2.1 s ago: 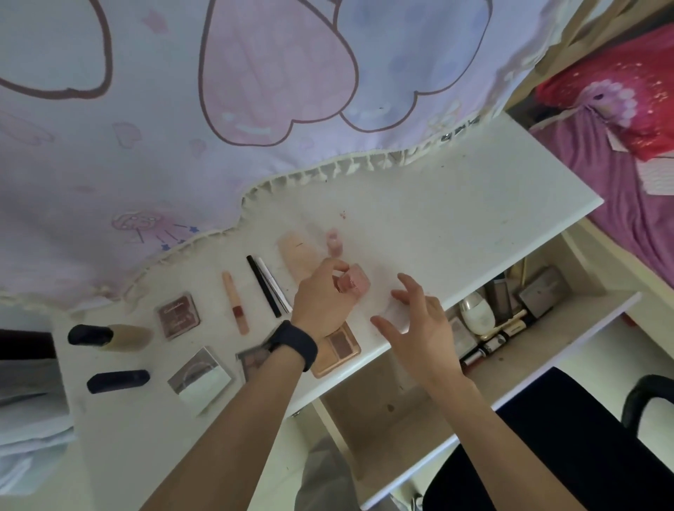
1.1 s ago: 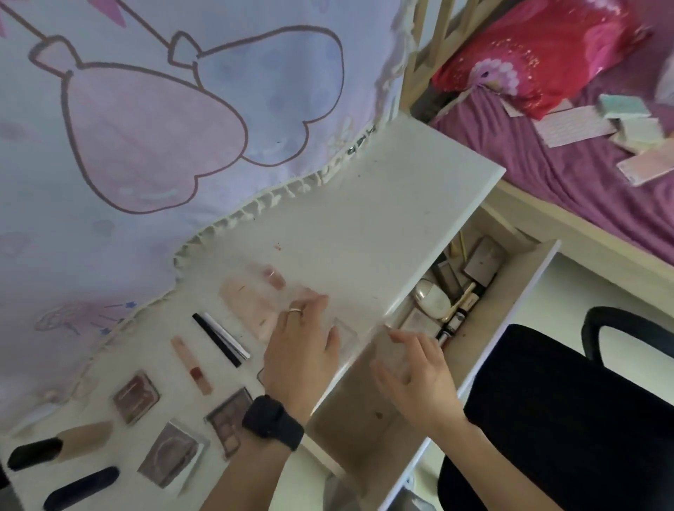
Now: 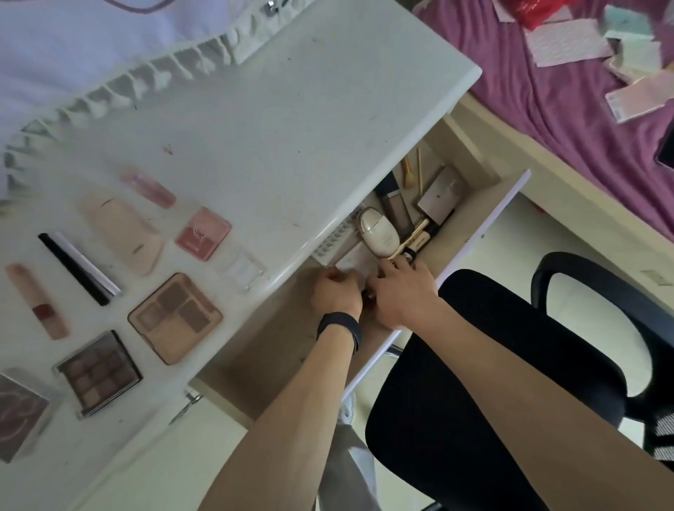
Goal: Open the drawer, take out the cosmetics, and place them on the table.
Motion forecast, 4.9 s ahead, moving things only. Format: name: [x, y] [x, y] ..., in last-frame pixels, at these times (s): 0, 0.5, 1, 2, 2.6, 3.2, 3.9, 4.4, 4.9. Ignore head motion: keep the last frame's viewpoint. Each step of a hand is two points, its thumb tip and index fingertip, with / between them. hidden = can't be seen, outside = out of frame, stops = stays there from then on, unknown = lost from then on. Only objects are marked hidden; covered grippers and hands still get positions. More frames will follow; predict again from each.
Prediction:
clear pastel eyeshadow palette: [357, 262] [363, 265] [366, 272] [163, 132] [167, 142] [176, 145] stops
brown lip gloss with silver cap: [369, 294] [372, 297] [418, 278] [254, 167] [224, 133] [221, 127] stops
white oval bottle with metallic cap: [378, 232] [378, 232] [378, 232] [378, 232] [378, 232] [378, 232] [377, 227] [386, 235] [378, 204]
square foundation bottle with black cap: [394, 202] [394, 202] [394, 202] [394, 202] [394, 202] [394, 202] [396, 193] [406, 191] [435, 165]
left hand: [350, 270]/[343, 270] [348, 267]/[341, 256] [350, 287]/[345, 266] [164, 140]/[176, 112] [166, 148]/[168, 115] [132, 87]/[134, 61] [385, 242]/[373, 243] [393, 243]/[383, 239] [386, 227]/[368, 205]
right hand: [377, 300]/[368, 280] [377, 306]/[370, 291] [439, 279]/[440, 278] [290, 188]/[292, 182] [251, 162]/[256, 150] [266, 179]/[277, 156] [397, 208]/[409, 198] [406, 208]/[419, 186] [421, 178]/[448, 158]

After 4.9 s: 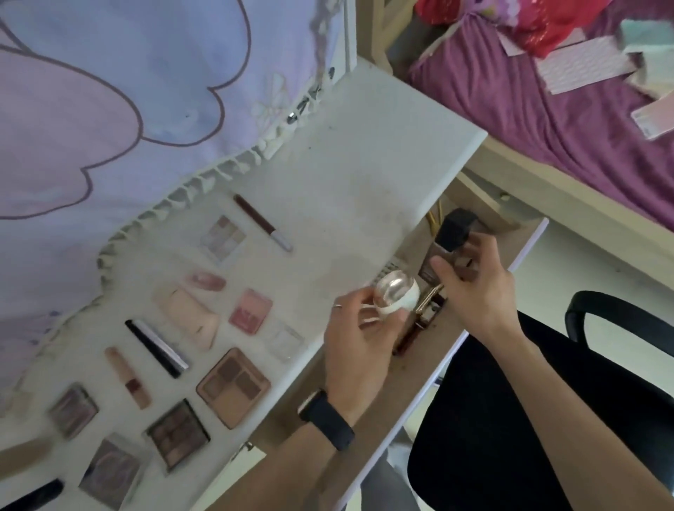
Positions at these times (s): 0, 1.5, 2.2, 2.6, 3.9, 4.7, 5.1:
white oval bottle with metallic cap: [396, 292] [263, 251] [296, 234] [296, 234] [237, 241] [302, 161] [300, 155]
square foundation bottle with black cap: [447, 244] [321, 240] [339, 205] [295, 176] [243, 170] [251, 166] [254, 167]
left hand: [406, 309]/[387, 291] [290, 269]/[259, 226] [320, 238]/[315, 219] [280, 210]/[294, 187] [242, 232]/[244, 234] [261, 171]/[225, 140] [259, 172]/[244, 153]
right hand: [435, 255]/[458, 236] [310, 249]/[329, 228] [353, 202]/[347, 190] [292, 187]/[298, 158] [288, 225]/[277, 184] [306, 176]/[307, 148] [287, 178]/[313, 129]

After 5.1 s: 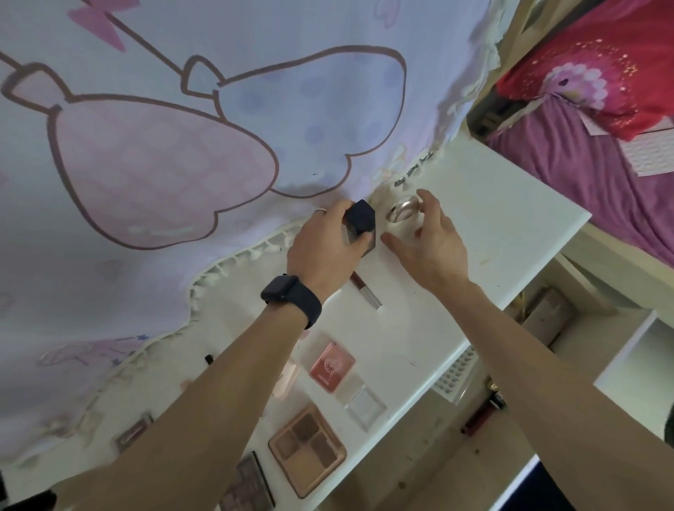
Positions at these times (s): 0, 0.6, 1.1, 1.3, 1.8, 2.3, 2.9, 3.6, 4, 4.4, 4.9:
clear false eyelash tray: [456, 374] [456, 374] [456, 374] [469, 355] [470, 376] [496, 324] [485, 223] stops
gold mascara tube: [513, 377] [513, 377] [513, 377] [519, 391] [535, 428] [535, 425] [533, 426] [556, 346] [559, 391] [438, 332] [385, 364]
small black and white tube: [508, 394] [508, 394] hidden hidden hidden [501, 393] [495, 400] [539, 331] [527, 328] [514, 320] [436, 333]
beige concealer with black cap: [533, 360] [533, 360] [533, 360] [533, 360] [538, 358] [542, 361] [539, 364] [532, 366] [526, 368] [520, 369] [501, 344]
left hand: [368, 232]/[355, 212] [436, 300]/[421, 265] [478, 407]/[447, 354] [470, 419]/[458, 367] [462, 416]/[446, 357] [478, 353]/[475, 325] [505, 255]/[469, 210] [489, 313]/[481, 280] [510, 330]/[505, 331] [402, 292]/[397, 293] [370, 309]/[357, 313]
right hand: [385, 237]/[417, 194] [532, 345]/[555, 329] [504, 398]/[502, 363] [501, 400]/[502, 367] [513, 412]/[506, 391] [520, 404]/[513, 388] [515, 407]/[508, 393] [532, 347]/[538, 364] [523, 344]/[504, 368] [517, 340]/[487, 346] [436, 342]/[435, 350]

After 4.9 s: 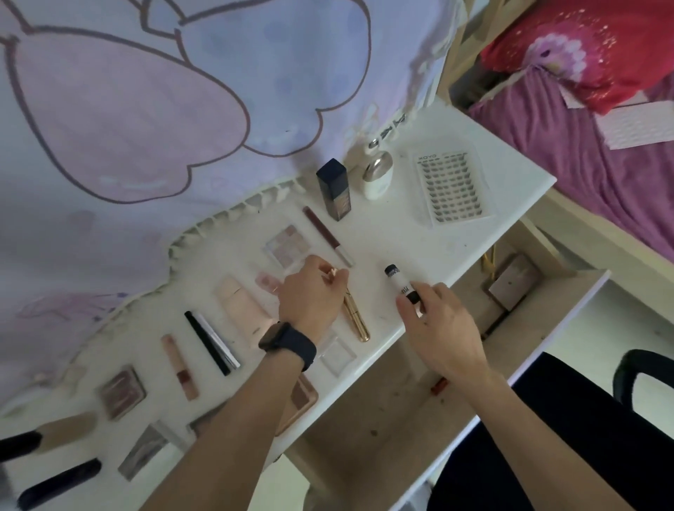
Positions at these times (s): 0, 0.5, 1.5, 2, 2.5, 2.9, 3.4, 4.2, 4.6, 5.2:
small black and white tube: [402, 284] [374, 285] [374, 297] [374, 297] [362, 276] [359, 272] [358, 273] [393, 272] [367, 265] [367, 268]
beige concealer with black cap: [464, 296] [449, 278] [441, 285] [436, 287] [414, 259] [392, 251] [387, 246] stops
thin yellow makeup brush: [493, 261] [493, 261] [493, 261] [493, 261] [493, 261] [493, 261] [493, 261] [493, 261] [487, 264] [479, 268]
left hand: [342, 265]/[330, 270] [335, 277]/[318, 273] [333, 277]/[318, 271] [370, 258]/[369, 245] [373, 274]/[365, 266] [366, 274]/[356, 270] [368, 289]/[354, 251] [384, 284]/[379, 272] [372, 275]/[364, 267] [370, 288]/[351, 248]
right hand: [403, 294]/[402, 302] [388, 299]/[395, 284] [383, 315]/[389, 279] [455, 263]/[437, 257] [408, 253]/[421, 234] [387, 261]/[388, 246] [389, 265]/[400, 231] [466, 272]/[472, 258] [479, 268]/[502, 252] [471, 297]/[471, 301]

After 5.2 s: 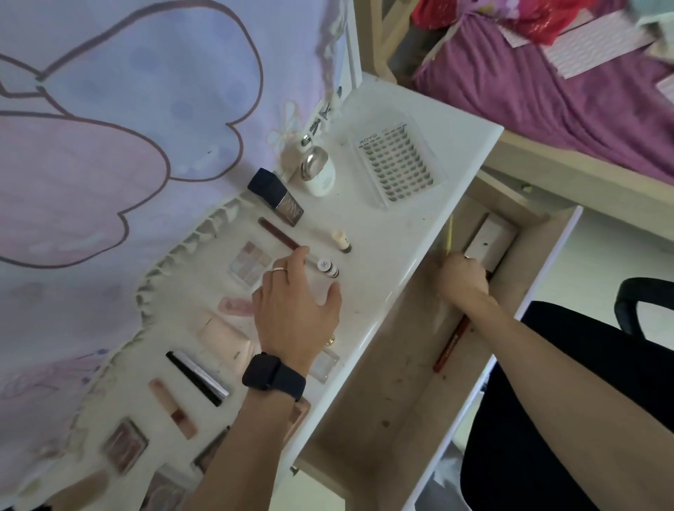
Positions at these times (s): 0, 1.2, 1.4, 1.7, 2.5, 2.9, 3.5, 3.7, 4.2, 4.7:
thin yellow makeup brush: [450, 236] [366, 245] [375, 230] [368, 224] [363, 228] stops
rectangular silver and black compact: [491, 241] [491, 241] [491, 241] [491, 241] [487, 240] [481, 236] [477, 270] [477, 266] [445, 346] outside
red lip pencil: [451, 345] [451, 345] [451, 345] [451, 345] [451, 345] [460, 326] [454, 339] [446, 356] [406, 430] outside
black eyeliner pencil: hidden hidden hidden hidden hidden hidden [460, 340] [453, 348] [411, 435] outside
left hand: [334, 287]/[305, 252] [381, 249]/[374, 250] [402, 268]/[371, 245] [404, 292]/[389, 241] [461, 329]/[468, 303] [451, 336]/[447, 334] [444, 348]/[442, 355] [449, 353]/[447, 358] [409, 425]/[414, 417] outside
right hand: [449, 267]/[451, 271] [404, 243]/[404, 224] [410, 247]/[411, 230] [417, 241]/[412, 236] [493, 258]/[485, 248] [484, 259]/[467, 237] [486, 267]/[478, 260] [490, 272]/[490, 264] [439, 334]/[455, 367] outside

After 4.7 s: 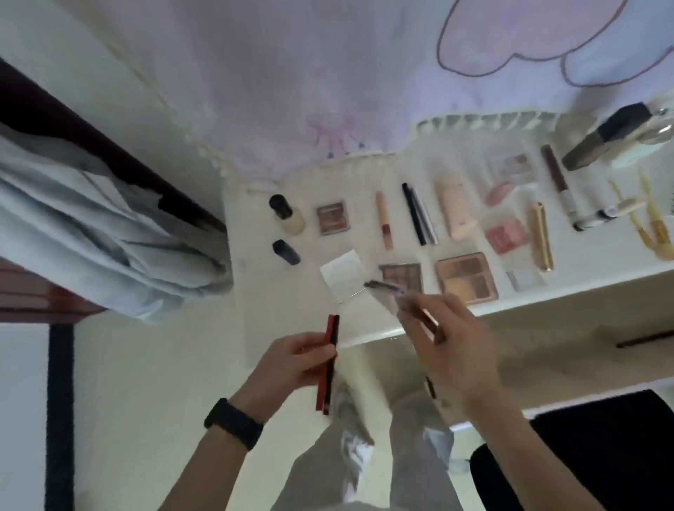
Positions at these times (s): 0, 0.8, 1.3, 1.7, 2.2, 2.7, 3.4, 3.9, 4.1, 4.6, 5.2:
rectangular silver and black compact: [396, 300] [335, 317] [337, 316] [336, 316] [337, 316] [339, 315] [338, 316] [340, 316] [340, 316] [340, 316] hidden
red lip pencil: [325, 362] [260, 316] [276, 292] [268, 303] [278, 308] [277, 305] [277, 305] [278, 304] [277, 290] [277, 290] hidden
black eyeliner pencil: [332, 365] [290, 314] [287, 289] [283, 294] [285, 301] [292, 297] [292, 297] [292, 297] [292, 297] [292, 297] hidden
left hand: [333, 351]/[338, 346] [272, 301]/[262, 296] [299, 316]/[290, 290] [274, 311]/[268, 294] [285, 301]/[271, 295] [281, 299]/[272, 293] [284, 295]/[269, 291] [278, 297]/[269, 295] [291, 297]/[286, 291] [570, 367]/[564, 351] [654, 349]/[645, 336]
right hand: [404, 310]/[401, 298] [339, 348]/[331, 319] [339, 352]/[331, 319] [341, 353]/[332, 318] [340, 351]/[332, 318] [342, 351]/[333, 317] [339, 352]/[332, 318] [356, 355]/[350, 328] [382, 359]/[376, 331] [598, 365]/[587, 353] outside

